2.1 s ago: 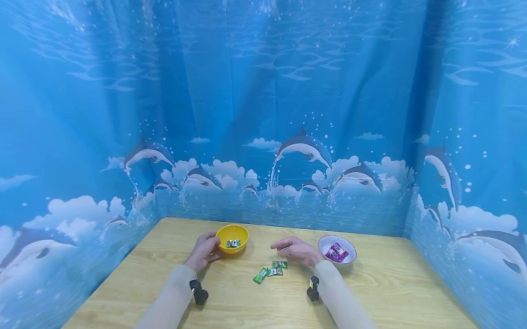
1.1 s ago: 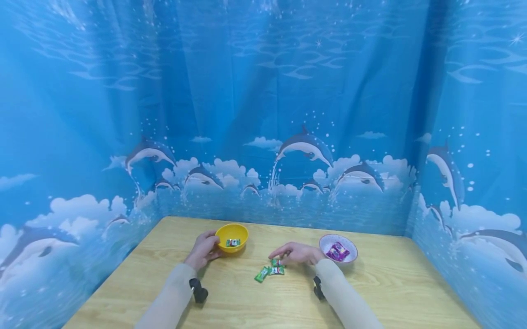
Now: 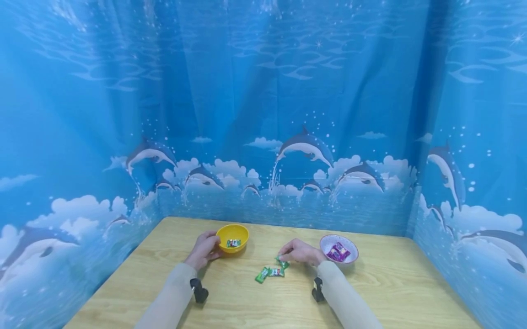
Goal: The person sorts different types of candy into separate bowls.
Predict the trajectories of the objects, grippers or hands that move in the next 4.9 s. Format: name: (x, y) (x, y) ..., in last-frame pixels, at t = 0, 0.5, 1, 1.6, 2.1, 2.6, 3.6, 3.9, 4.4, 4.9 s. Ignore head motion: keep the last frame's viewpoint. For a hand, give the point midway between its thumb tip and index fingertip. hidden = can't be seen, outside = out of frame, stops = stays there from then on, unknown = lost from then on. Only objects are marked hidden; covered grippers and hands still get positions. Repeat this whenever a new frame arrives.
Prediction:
green wrapped candy: (282, 262) (275, 253) (267, 247) (253, 243) (241, 240) (233, 241) stops
right hand: (278, 259) (272, 249) (264, 244) (251, 240) (239, 236) (241, 235) (254, 243) (260, 249) (272, 261) (273, 268)

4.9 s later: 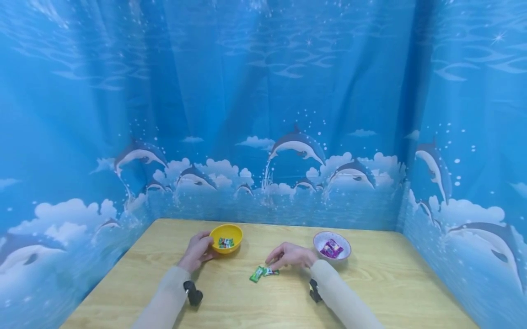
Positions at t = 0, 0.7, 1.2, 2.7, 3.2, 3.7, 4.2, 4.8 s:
green wrapped candy: (272, 271) (269, 271) (265, 262) (242, 243) (233, 238) (228, 240) stops
right hand: (268, 267) (269, 272) (266, 265) (241, 246) (234, 243) (232, 240) (236, 240) (242, 245)

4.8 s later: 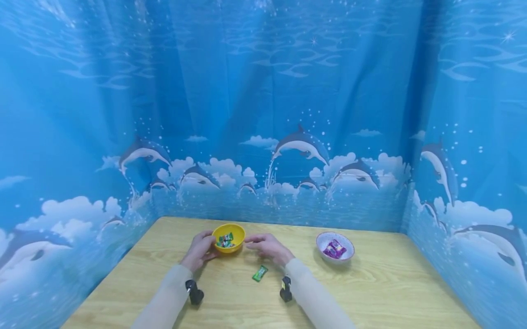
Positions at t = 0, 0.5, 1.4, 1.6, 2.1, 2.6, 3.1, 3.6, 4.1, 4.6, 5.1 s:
green wrapped candy: (260, 273) (260, 273) (260, 273) (259, 274) (259, 273) (246, 226) (246, 226) (241, 223) (243, 224) (248, 240) (253, 245)
right hand: (245, 244) (254, 254) (260, 267) (260, 269) (261, 274) (265, 270) (255, 254) (240, 228) (242, 229) (248, 244) (253, 250)

